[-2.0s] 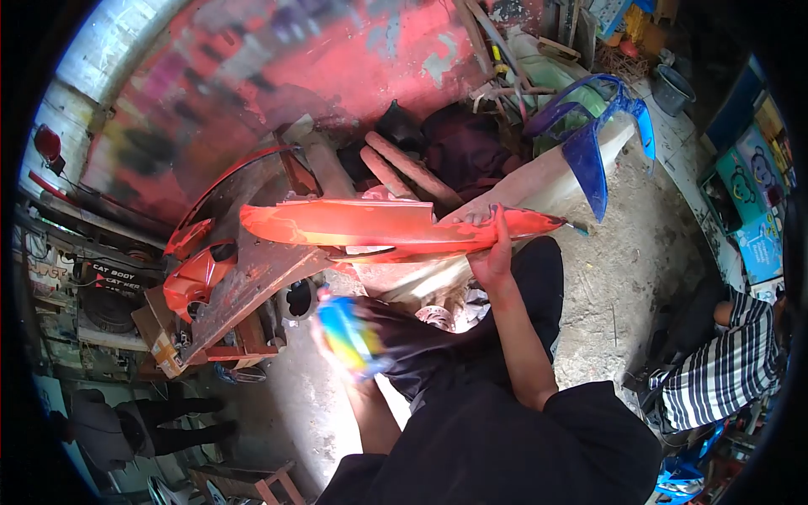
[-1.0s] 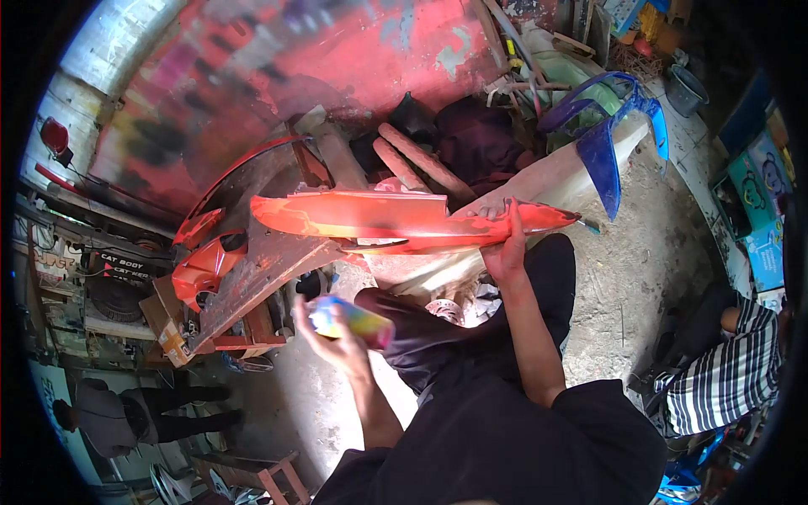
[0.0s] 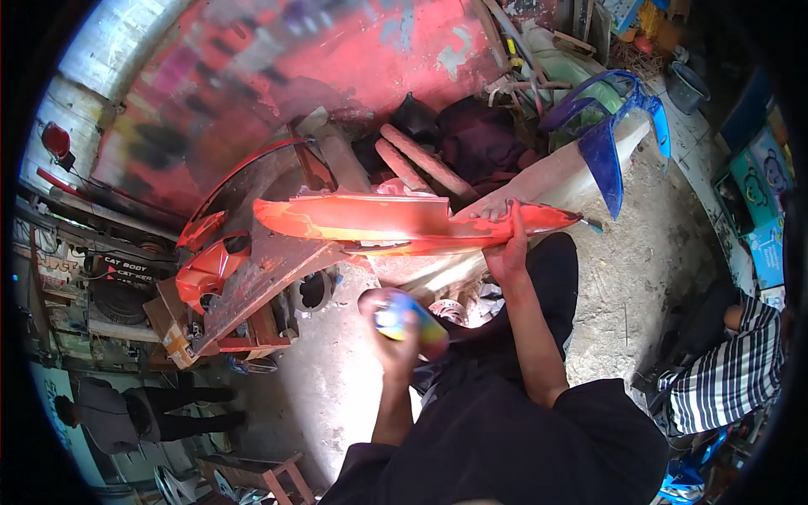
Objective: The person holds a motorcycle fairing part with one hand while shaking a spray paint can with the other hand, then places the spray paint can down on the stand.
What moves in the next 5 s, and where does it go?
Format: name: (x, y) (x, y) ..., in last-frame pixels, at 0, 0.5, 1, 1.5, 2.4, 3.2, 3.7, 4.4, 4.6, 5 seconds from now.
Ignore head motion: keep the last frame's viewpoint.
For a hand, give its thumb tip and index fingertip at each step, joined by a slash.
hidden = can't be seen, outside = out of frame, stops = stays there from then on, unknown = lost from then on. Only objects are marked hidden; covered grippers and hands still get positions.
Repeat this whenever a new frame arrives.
rainbow-label spray paint can: (410, 323) (427, 335) (398, 327) (370, 327) (376, 328) (369, 328) (364, 325) (380, 326) (320, 319) (285, 325)
left hand: (412, 313)/(378, 296) (436, 330)/(402, 307) (398, 320)/(362, 306) (360, 317)/(329, 304) (378, 316)/(345, 302) (329, 316)/(348, 301) (326, 314)/(319, 302) (364, 307)/(345, 292) (290, 306)/(267, 301) (265, 306)/(245, 298)

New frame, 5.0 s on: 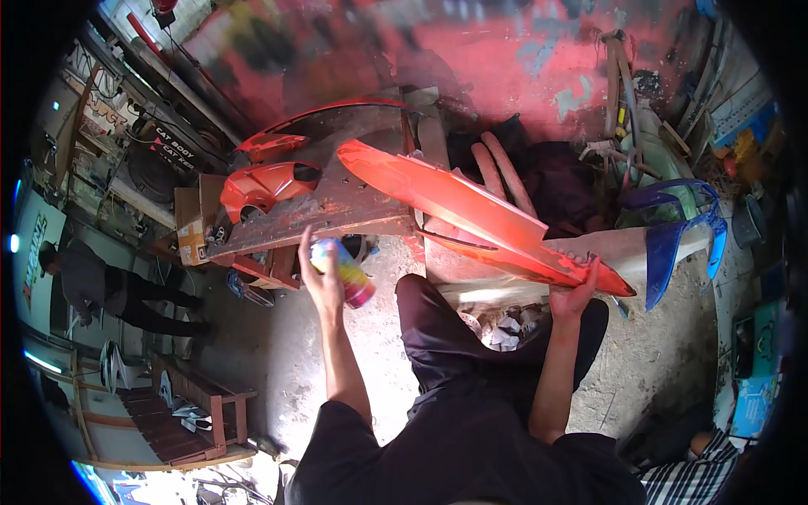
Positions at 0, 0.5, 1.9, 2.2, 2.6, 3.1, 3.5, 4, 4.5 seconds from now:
rainbow-label spray paint can: (342, 273) (429, 285) (307, 242) (373, 267) (390, 266) (403, 279) (416, 307) (402, 288) (373, 270)
left hand: (332, 246)/(311, 228) (445, 294)/(441, 264) (287, 219)/(272, 215) (366, 246)/(351, 229) (393, 245)/(374, 223) (407, 264)/(380, 239) (420, 293)/(397, 270) (401, 271)/(373, 249) (363, 244)/(340, 232)

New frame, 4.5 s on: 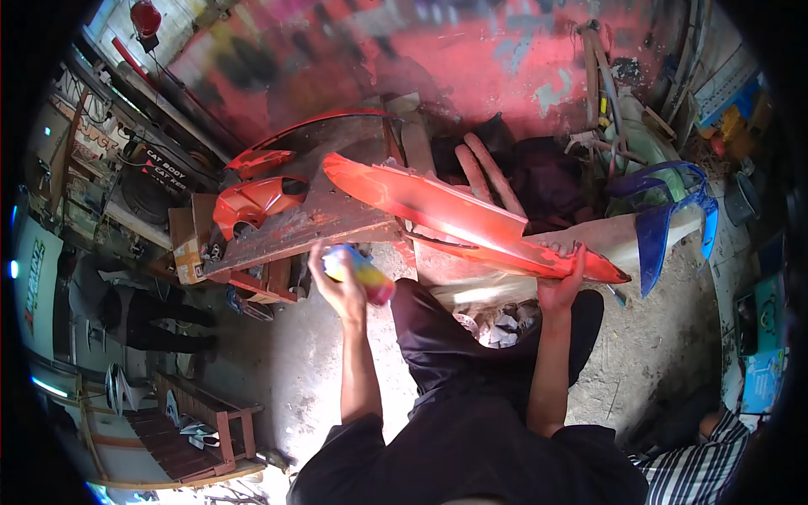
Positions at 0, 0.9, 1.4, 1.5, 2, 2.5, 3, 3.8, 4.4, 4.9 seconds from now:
long red motorcycle fairing panel: (480, 221) (480, 221) (482, 221) (482, 221) (472, 210) (481, 211) (491, 212) (513, 237) (526, 247) (517, 245)
rainbow-label spray paint can: (359, 275) (374, 287) (396, 295) (432, 319) (413, 336) (434, 336) (400, 295) (385, 255) (392, 251) (394, 251)
left hand: (347, 251)/(325, 241) (362, 267)/(336, 258) (389, 271)/(367, 259) (445, 314)/(430, 294) (406, 314)/(386, 299) (434, 314)/(416, 297) (372, 267)/(367, 248) (359, 225)/(392, 216) (367, 221)/(399, 214) (372, 219)/(399, 214)
right hand: (580, 248)/(571, 243) (583, 247)/(572, 246) (583, 247)/(574, 242) (583, 248)/(574, 244) (593, 250)/(573, 246) (612, 264)/(581, 231) (622, 266)/(594, 228) (622, 273)/(597, 247) (637, 279)/(614, 260) (638, 282)/(622, 279)

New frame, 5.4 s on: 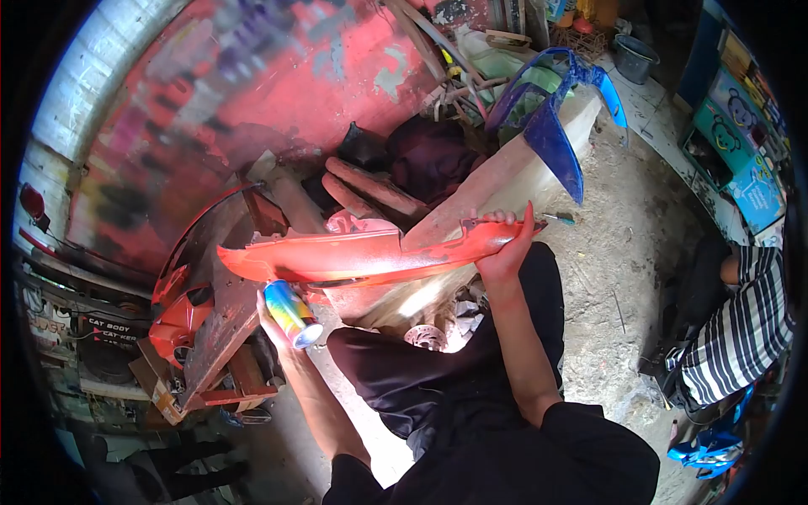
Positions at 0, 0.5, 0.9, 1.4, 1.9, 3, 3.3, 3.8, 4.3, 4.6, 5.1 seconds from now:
long red motorcycle fairing panel: (376, 256) (375, 259) (355, 237) (336, 238) (354, 232) stops
rainbow-label spray paint can: (292, 314) (325, 346) (336, 377) (361, 381) (351, 375) (418, 353) (428, 343) (428, 345) (409, 338) (437, 351) (408, 348)
left hand: (256, 291)/(279, 282) (289, 326)/(309, 314) (302, 359)/(323, 345) (326, 361)/(335, 342) (328, 359)/(309, 342) (443, 351)/(396, 333) (452, 337)/(411, 324) (453, 339)/(411, 327) (414, 322)/(369, 315) (467, 341)/(422, 329) (418, 338)/(365, 329)
right hand: (531, 206)/(514, 227) (534, 212)/(519, 231) (526, 187)/(509, 206) (512, 173)/(489, 198) (510, 163)/(489, 185) (516, 167)/(485, 184) (511, 171)/(482, 186) (511, 170)/(482, 189) (511, 173)/(483, 191) stops

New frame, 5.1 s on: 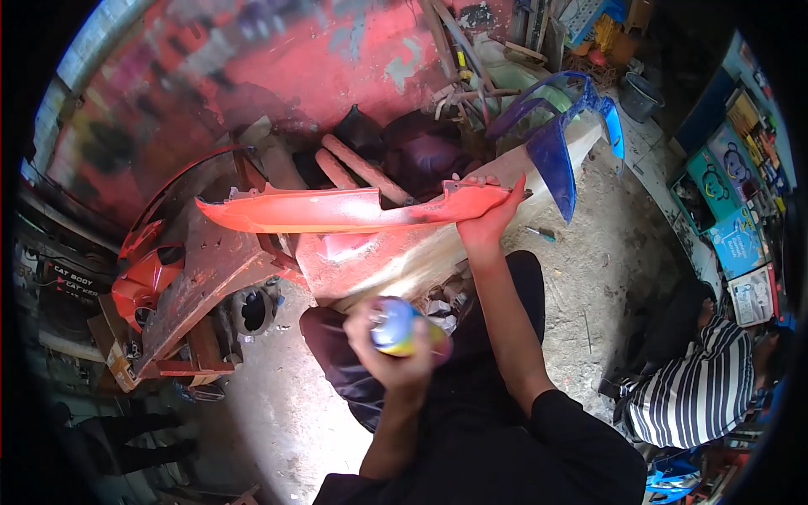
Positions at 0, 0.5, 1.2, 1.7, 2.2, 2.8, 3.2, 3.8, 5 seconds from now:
long red motorcycle fairing panel: (352, 211) (354, 210) (364, 202) (364, 196) (364, 195) (363, 197) (363, 199) stops
rainbow-label spray paint can: (408, 331) (363, 328) (352, 323) (374, 330) (344, 350) (381, 342) (364, 324) (325, 312) (399, 328)
left hand: (418, 322)/(364, 305) (357, 309)/(314, 298) (340, 300)/(300, 293) (368, 308)/(323, 282) (308, 322)/(351, 296) (346, 312)/(379, 297) (359, 302)/(322, 275) (322, 289)/(280, 273) (423, 331)/(383, 307)
right hand: (526, 178)/(493, 187) (538, 191)/(499, 180) (546, 192)/(514, 179) (542, 197)/(512, 177) (541, 199)/(512, 180) (540, 200)/(511, 180) (543, 197)/(511, 181) (544, 188)/(512, 174) (541, 191)/(509, 178)

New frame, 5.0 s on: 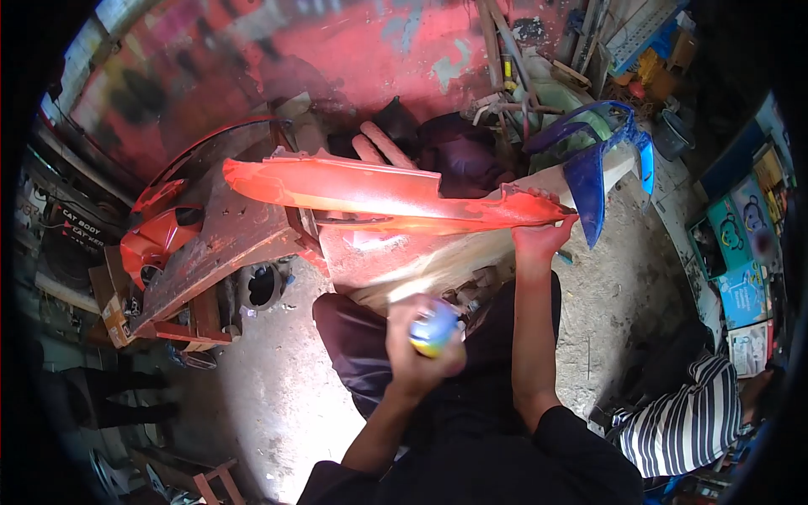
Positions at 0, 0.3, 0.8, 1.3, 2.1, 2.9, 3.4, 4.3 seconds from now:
rainbow-label spray paint can: (434, 328) (339, 302) (320, 295) (323, 302) (237, 243) (267, 249) (301, 269) (283, 268)
left hand: (456, 334)/(423, 304) (335, 279)/(295, 271) (325, 275)/(285, 258) (333, 291)/(301, 270) (246, 214)/(220, 188) (275, 222)/(249, 194) (316, 244)/(281, 209) (283, 238)/(248, 222)
right hand: (580, 214)/(553, 197) (583, 215)/(557, 199) (585, 212)/(558, 195) (585, 210)/(559, 192) (591, 190)/(566, 181) stops

